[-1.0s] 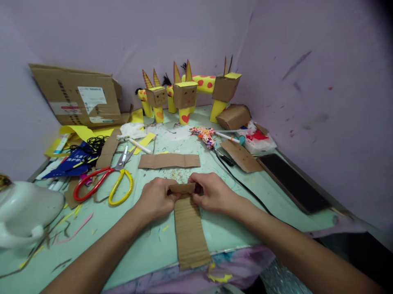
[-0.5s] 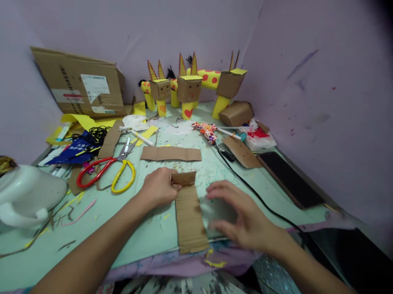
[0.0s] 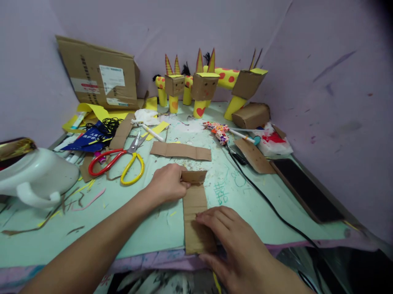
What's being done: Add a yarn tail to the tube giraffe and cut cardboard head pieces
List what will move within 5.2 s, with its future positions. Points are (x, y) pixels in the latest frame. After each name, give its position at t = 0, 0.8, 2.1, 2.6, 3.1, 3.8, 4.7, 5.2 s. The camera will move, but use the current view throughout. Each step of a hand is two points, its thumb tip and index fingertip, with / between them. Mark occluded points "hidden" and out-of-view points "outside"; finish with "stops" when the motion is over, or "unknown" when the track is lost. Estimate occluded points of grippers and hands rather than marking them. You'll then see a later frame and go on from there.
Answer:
plain corrugated cardboard strip: (196, 211) (195, 203) (196, 208) stops
thin yellow paper scrap: (217, 283) (217, 283) (217, 283) (217, 283) (217, 283) (217, 283) (217, 283) (213, 238)
right hand: (206, 253)/(194, 227) (210, 228)/(192, 223) (201, 228)/(203, 221) (207, 181)/(202, 172) (204, 181)/(197, 179) (204, 181)/(192, 171) (240, 203)/(236, 205) outside

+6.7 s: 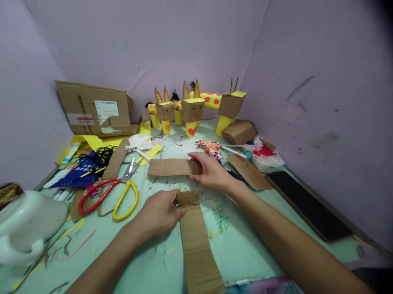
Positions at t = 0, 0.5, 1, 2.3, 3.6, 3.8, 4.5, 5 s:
cardboard strip with white label: (174, 167) (182, 184) (194, 209) (198, 222) stops
left hand: (181, 210)/(178, 210) (157, 203)/(155, 188) (166, 216)/(167, 204) (182, 227)/(181, 206) (179, 224)/(180, 201) (180, 224)/(182, 203) (180, 224)/(182, 209) (182, 231)/(187, 212)
right hand: (192, 178)/(187, 156) (207, 199)/(205, 161) (210, 227)/(214, 210) (213, 245)/(221, 229) (218, 238)/(223, 229) (216, 238)/(222, 230) (215, 243)/(219, 222) (216, 241)/(216, 222)

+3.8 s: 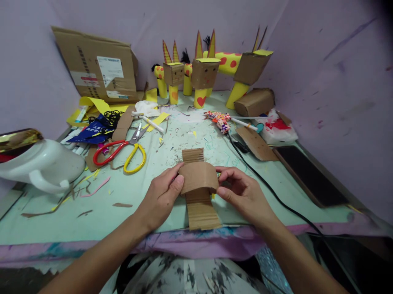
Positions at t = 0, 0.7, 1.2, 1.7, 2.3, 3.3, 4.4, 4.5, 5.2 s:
cardboard strip with white label: (199, 176) (199, 176) (200, 175) (197, 138) (187, 154) (189, 182) (166, 169) (167, 171) (168, 178)
left hand: (183, 175)/(186, 163) (183, 176)/(185, 168) (184, 180)/(190, 167) (177, 148)/(180, 141) (177, 139)/(183, 149) (189, 161)/(183, 170) (158, 148)/(152, 149) (151, 156)/(152, 153) (155, 200)/(168, 192)
right hand: (216, 189)/(222, 184) (214, 193)/(220, 178) (215, 191)/(217, 177) (231, 143)/(218, 130) (190, 139)/(190, 135) (199, 135)/(197, 140) (182, 186)/(166, 173) (176, 186)/(168, 182) (182, 199)/(171, 198)

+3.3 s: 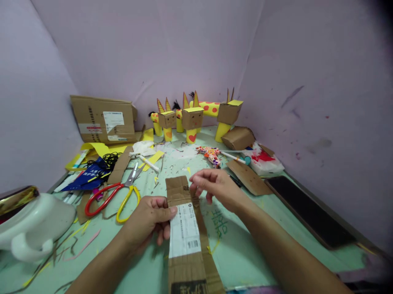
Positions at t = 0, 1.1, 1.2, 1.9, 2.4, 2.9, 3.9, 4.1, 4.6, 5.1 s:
cardboard strip with white label: (185, 234) (160, 220) (162, 221) (164, 227) (166, 224) (165, 222) (164, 238) (166, 242) (165, 249) (168, 257)
left hand: (183, 210)/(178, 218) (153, 196)/(147, 196) (146, 203)/(148, 199) (149, 259)/(163, 247) (154, 251)/(160, 258) (153, 252)/(157, 257) (158, 217)/(152, 222) (157, 221)/(153, 225) (156, 222)/(151, 228) (155, 231)/(165, 228)
right hand: (191, 180)/(190, 184) (176, 242)/(160, 227) (171, 241)/(163, 236) (179, 254)/(167, 253) (178, 245)/(176, 248) (177, 240)/(176, 244) (167, 213)/(159, 188) (170, 217)/(155, 191) (169, 221)/(155, 205) (171, 224)/(158, 208)

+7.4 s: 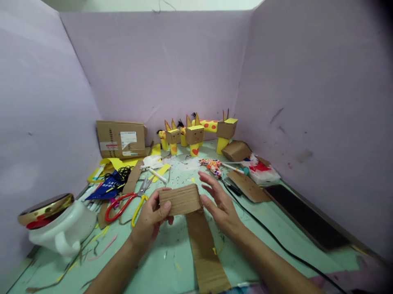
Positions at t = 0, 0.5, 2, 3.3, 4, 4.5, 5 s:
plain corrugated cardboard strip: (201, 243) (201, 243) (214, 265) (205, 235) (194, 223) (197, 220) (188, 214)
cardboard strip with white label: (181, 199) (195, 213) (201, 220) (200, 212) (190, 203) (191, 206) (184, 193)
left hand: (173, 202)/(171, 192) (184, 211)/(184, 207) (196, 225)/(194, 211) (194, 216)/(192, 205) (187, 207)/(176, 191) (195, 220)/(184, 194) (179, 200)/(174, 190)
right hand: (201, 196)/(199, 176) (203, 224)/(201, 199) (212, 220)/(206, 203) (208, 233)/(209, 201) (194, 220)/(197, 190) (191, 229)/(197, 190) (198, 225)/(201, 185)

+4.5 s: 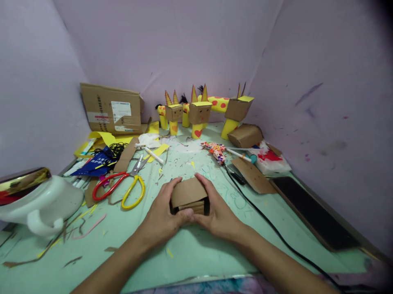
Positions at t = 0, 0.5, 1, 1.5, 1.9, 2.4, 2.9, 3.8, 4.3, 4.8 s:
plain corrugated cardboard strip: (193, 207) (184, 201) (189, 212) (198, 193) (204, 211) (189, 206) (189, 246) (191, 228) (198, 215) (202, 208)
cardboard strip with white label: (188, 192) (181, 177) (191, 175) (181, 185) (192, 200) (201, 205) (204, 217) (205, 221) (212, 208) (205, 191)
left hand: (191, 208)/(181, 178) (175, 185)/(170, 173) (185, 194)/(180, 176) (176, 190)/(192, 201) (181, 197)/(197, 219) (200, 205)/(199, 233) (212, 216)/(212, 211) (211, 234)/(209, 230) (218, 240)/(210, 231) (197, 204)/(189, 203)
right hand: (187, 217)/(196, 175) (195, 216)/(201, 170) (191, 202)/(192, 187) (212, 173)/(204, 171) (219, 168)/(206, 169) (209, 174)/(202, 173) (207, 181)/(204, 184) (210, 177)/(201, 179) (222, 166)/(218, 167) (229, 163)/(227, 161)

